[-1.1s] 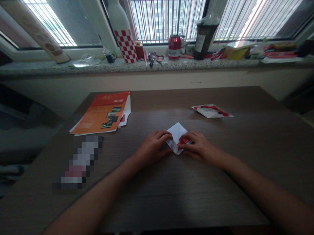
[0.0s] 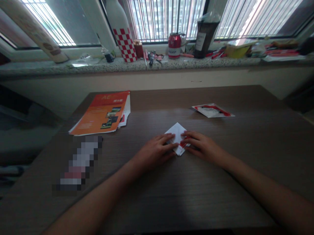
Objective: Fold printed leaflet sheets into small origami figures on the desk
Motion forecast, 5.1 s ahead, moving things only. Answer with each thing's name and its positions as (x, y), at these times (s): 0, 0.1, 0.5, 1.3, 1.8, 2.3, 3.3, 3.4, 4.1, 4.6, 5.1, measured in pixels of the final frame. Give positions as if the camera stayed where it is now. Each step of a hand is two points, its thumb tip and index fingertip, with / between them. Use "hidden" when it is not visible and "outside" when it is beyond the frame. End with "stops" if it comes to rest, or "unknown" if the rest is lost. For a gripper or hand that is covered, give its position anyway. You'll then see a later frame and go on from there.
left hand: (174, 154)/(178, 147) (174, 159)/(179, 146) (172, 162)/(183, 153) (177, 152)/(178, 136) (177, 152)/(177, 135) (177, 152)/(178, 135) (173, 159)/(181, 149) (173, 159)/(181, 150) (173, 155)/(181, 146) (173, 150)/(179, 144) (174, 150)/(177, 143)
right hand: (187, 149)/(181, 145) (187, 148)/(180, 143) (189, 145)/(183, 139) (184, 144)/(177, 132) (182, 146)/(177, 130) (184, 142)/(181, 125) (186, 141)/(183, 124) (186, 141)/(184, 124) (190, 150)/(182, 145) (186, 150)/(180, 146) (186, 149)/(180, 144)

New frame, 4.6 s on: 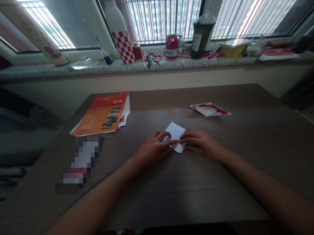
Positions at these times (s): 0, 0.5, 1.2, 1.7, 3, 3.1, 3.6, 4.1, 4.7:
folded white printed leaflet square: (176, 137) (176, 137) (176, 137) (177, 138) (177, 139) (177, 138) (178, 140) (179, 143) (178, 144)
left hand: (172, 149)/(178, 143) (173, 148)/(176, 141) (168, 144)/(171, 142) (167, 141)/(167, 141) (166, 135)/(164, 134) (166, 134)/(167, 131) (171, 139)/(174, 135) stops
right hand: (185, 148)/(179, 144) (185, 148)/(179, 143) (186, 147)/(180, 143) (186, 139)/(183, 139) (185, 131)/(182, 130) (185, 132)/(180, 129) (184, 135)/(183, 135) (180, 133)/(178, 128) (182, 143)/(175, 136)

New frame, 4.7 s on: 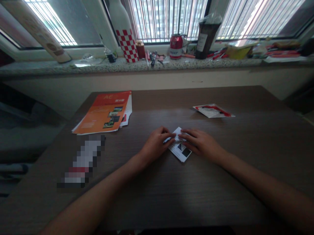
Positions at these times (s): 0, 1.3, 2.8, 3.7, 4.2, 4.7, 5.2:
left hand: (174, 140)/(176, 136) (174, 147)/(177, 141) (178, 144)/(177, 142) (168, 139)/(165, 141) (167, 140)/(166, 141) (166, 136)/(164, 138) (167, 135)/(165, 135)
right hand: (184, 144)/(178, 137) (188, 146)/(184, 139) (187, 143)/(189, 145) (193, 139)/(195, 142) (192, 137)/(195, 142) (191, 136)/(195, 140) (190, 136)/(194, 138)

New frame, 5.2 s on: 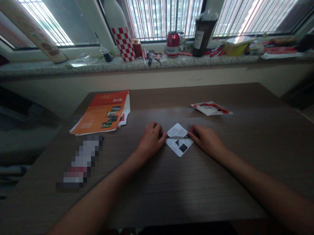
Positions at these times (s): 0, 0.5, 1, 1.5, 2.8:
folded white printed leaflet square: (179, 140) (179, 144) stops
left hand: (165, 133)/(163, 134) (170, 141)/(177, 136) (171, 142)/(178, 139) (172, 139)/(176, 136) (165, 134)/(164, 135)
right hand: (189, 134)/(192, 136) (189, 140)/(185, 137) (183, 131)/(182, 130) (183, 134)/(185, 132) (184, 133)/(185, 132)

